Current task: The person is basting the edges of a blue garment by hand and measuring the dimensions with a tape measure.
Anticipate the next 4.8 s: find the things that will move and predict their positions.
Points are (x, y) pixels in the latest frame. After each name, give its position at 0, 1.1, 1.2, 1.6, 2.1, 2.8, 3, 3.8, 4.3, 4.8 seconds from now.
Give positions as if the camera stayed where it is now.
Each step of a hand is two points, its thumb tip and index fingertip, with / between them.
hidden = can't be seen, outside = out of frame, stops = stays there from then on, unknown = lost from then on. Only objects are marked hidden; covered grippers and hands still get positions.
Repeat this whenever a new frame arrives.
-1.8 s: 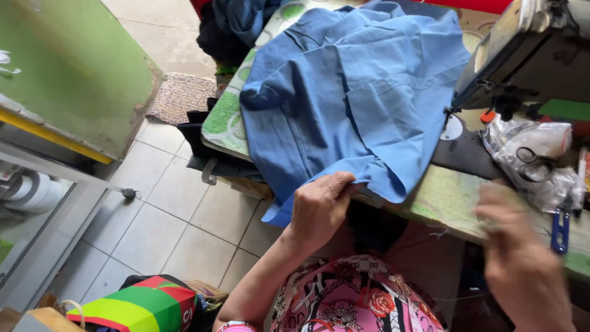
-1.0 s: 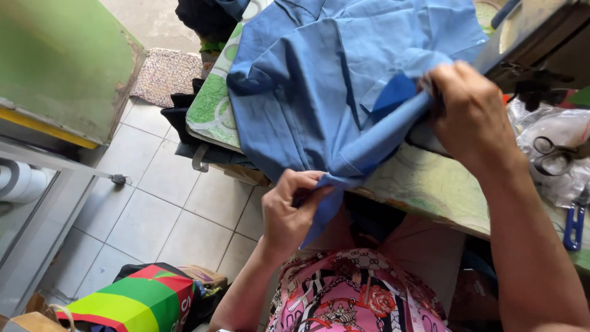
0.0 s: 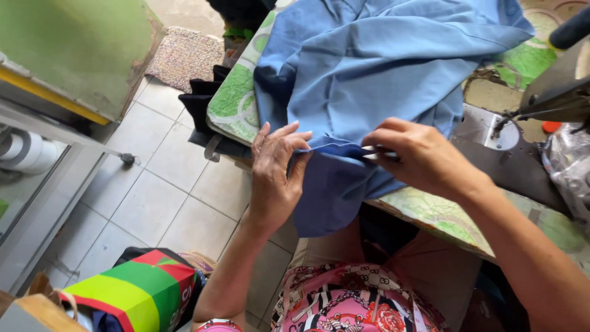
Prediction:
blue garment: (373, 88) (380, 88) (375, 86) (329, 57) (334, 55) (370, 86) (378, 90) (376, 111) (375, 108) (396, 111)
blue thread snips: (383, 153) (413, 64) (402, 72) (369, 58) (406, 77) (445, 97) (456, 99) (484, 144) (503, 174) (521, 184)
left hand: (307, 150)/(308, 152) outside outside unknown
right hand: (380, 156)/(365, 147) (384, 86)/(403, 68) (375, 90)/(409, 82) (358, 65)/(383, 57) outside (467, 94)/(467, 89) (478, 99)/(476, 79) (452, 199)/(436, 176) (474, 186)/(512, 161) (419, 283)/(420, 277)

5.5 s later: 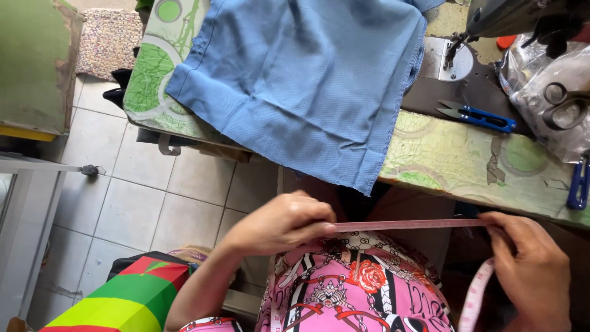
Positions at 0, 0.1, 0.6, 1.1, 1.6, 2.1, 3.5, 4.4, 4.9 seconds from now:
pink tape measure: (406, 224) (395, 227) (363, 233) (364, 181) (371, 178) (363, 177) (363, 174) (367, 157) (373, 156)
left hand: (334, 230)/(327, 230) (301, 232)/(298, 228) (358, 226)/(337, 221) (359, 129)/(362, 133) (352, 138)/(366, 135) (375, 128)/(377, 123) (379, 126)/(379, 125) (375, 106)/(365, 121) (374, 126)/(384, 114)
right hand: (491, 231)/(482, 217) (495, 237)/(487, 225) (368, 242)/(364, 228) (364, 234)/(362, 233) (372, 227)/(378, 210) (348, 229)/(331, 237) (342, 223)/(334, 224) (399, 241)/(393, 210) (520, 63)/(528, 84)

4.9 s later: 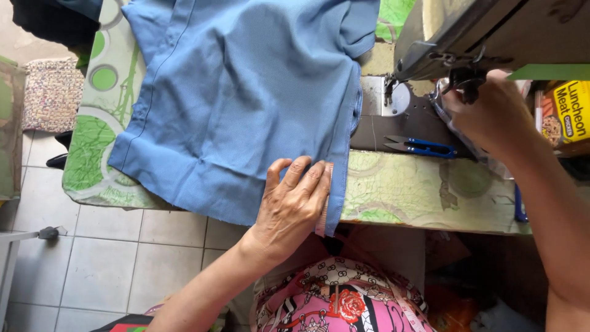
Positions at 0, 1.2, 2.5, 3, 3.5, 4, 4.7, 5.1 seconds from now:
blue garment: (249, 101) (249, 101) (249, 101) (254, 111) (257, 96) (265, 113) (267, 132) (265, 141)
blue thread snips: (420, 147) (420, 147) (420, 147) (407, 147) (421, 169) (380, 170) (372, 197) (368, 204)
pink tape measure: (323, 214) (325, 221) (395, 320) stops
red tailor's chalk: hidden (331, 158) (423, 84) stops
left hand: (323, 178)/(330, 165) (316, 181)/(326, 167) (331, 266)/(328, 271) (331, 217)/(331, 214) (319, 199)/(330, 191) (314, 267)/(310, 252) (298, 239)/(297, 237) (301, 247)/(298, 263)
right hand: (450, 93)/(461, 110) (338, 161)/(330, 157) (413, 135)/(406, 108) (420, 155)/(418, 142) (392, 171)/(393, 150) (350, 176)/(356, 156) (341, 205)/(341, 186) (343, 209)/(349, 186)

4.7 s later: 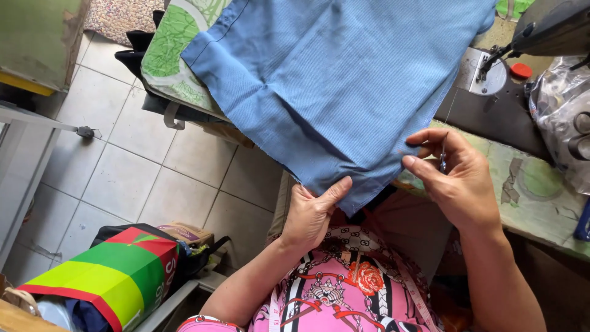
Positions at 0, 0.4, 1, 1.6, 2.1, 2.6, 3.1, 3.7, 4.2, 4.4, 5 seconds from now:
blue garment: (336, 78) (333, 85) (337, 85) (337, 90) (338, 91) (335, 94) (339, 90) stops
blue thread snips: (442, 159) (433, 164) (367, 194) (359, 193) (355, 202) (351, 206) (346, 213) (342, 213) (345, 215) (346, 214) (349, 213)
left hand: (351, 181)/(348, 179) (355, 186)/(346, 201) (351, 186)/(332, 209) (351, 201)/(350, 201) (342, 206)/(339, 197) (344, 214)/(335, 203) (339, 212)/(332, 204) (341, 211)/(333, 202) (341, 209)/(334, 202) (342, 209)/(335, 202) (342, 208)/(337, 199)
right hand: (404, 160)/(410, 142) (406, 164)/(421, 142) (369, 200)/(374, 187) (368, 200)/(370, 187) (365, 208)/(367, 195) (362, 211)/(365, 197) (358, 216)/(360, 203) stops

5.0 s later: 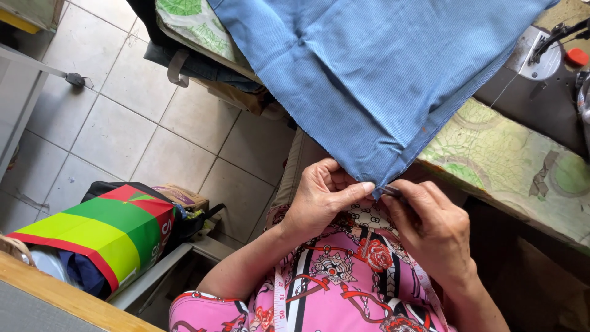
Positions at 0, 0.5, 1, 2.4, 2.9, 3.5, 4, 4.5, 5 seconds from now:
blue garment: (373, 60) (375, 62) (385, 45) (376, 49) (380, 51) stops
blue thread snips: (392, 191) (406, 190) (422, 133) (387, 165) (389, 165) stops
left hand: (371, 186)/(365, 176) (363, 191)/(355, 177) (373, 152)/(373, 122) (372, 154)/(373, 141) (374, 156)/(377, 142) (373, 154)/(377, 144) (376, 153)/(377, 141) (380, 154)/(381, 144) (383, 153)/(382, 145)
right hand: (387, 197)/(393, 185) (398, 188)/(395, 178) (393, 138)/(400, 125) (381, 170)/(382, 162) (384, 171)/(384, 161) (382, 167)/(381, 163) (386, 168)/(388, 161) (389, 164)/(390, 157) (384, 168)/(385, 168)

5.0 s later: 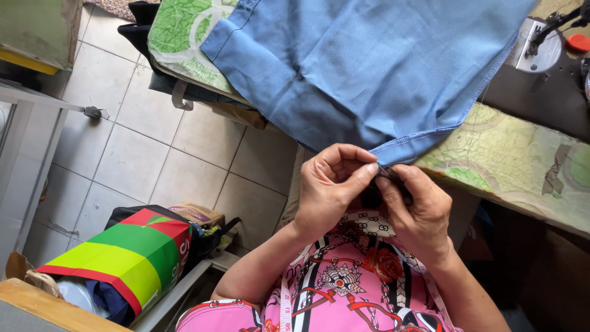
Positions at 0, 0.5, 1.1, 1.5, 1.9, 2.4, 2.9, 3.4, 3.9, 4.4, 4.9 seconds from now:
blue garment: (364, 65) (366, 64) (364, 63) (362, 63) (362, 64) (360, 64) (364, 72) (361, 77) (358, 78) stops
blue thread snips: (387, 173) (385, 173) (392, 171) (390, 173) (391, 172) (389, 174) (426, 173) (408, 199) (391, 194) stops
left hand: (376, 165)/(375, 157) (376, 168)/(375, 158) (378, 166)/(379, 152) (376, 166)/(377, 152) (377, 168)/(377, 156) (376, 171)/(376, 159) (380, 186)/(393, 174) (387, 201)/(385, 205) (377, 215)/(377, 211) stops
right hand: (380, 178)/(381, 179) (382, 179)/(382, 178) (388, 175)/(390, 173) (384, 179)/(386, 174) (385, 176)/(387, 172) (386, 180)/(388, 177) (418, 176)/(413, 152) (404, 208)/(403, 195) (388, 208)/(392, 192) (387, 208)/(391, 191) (385, 204)/(387, 191)

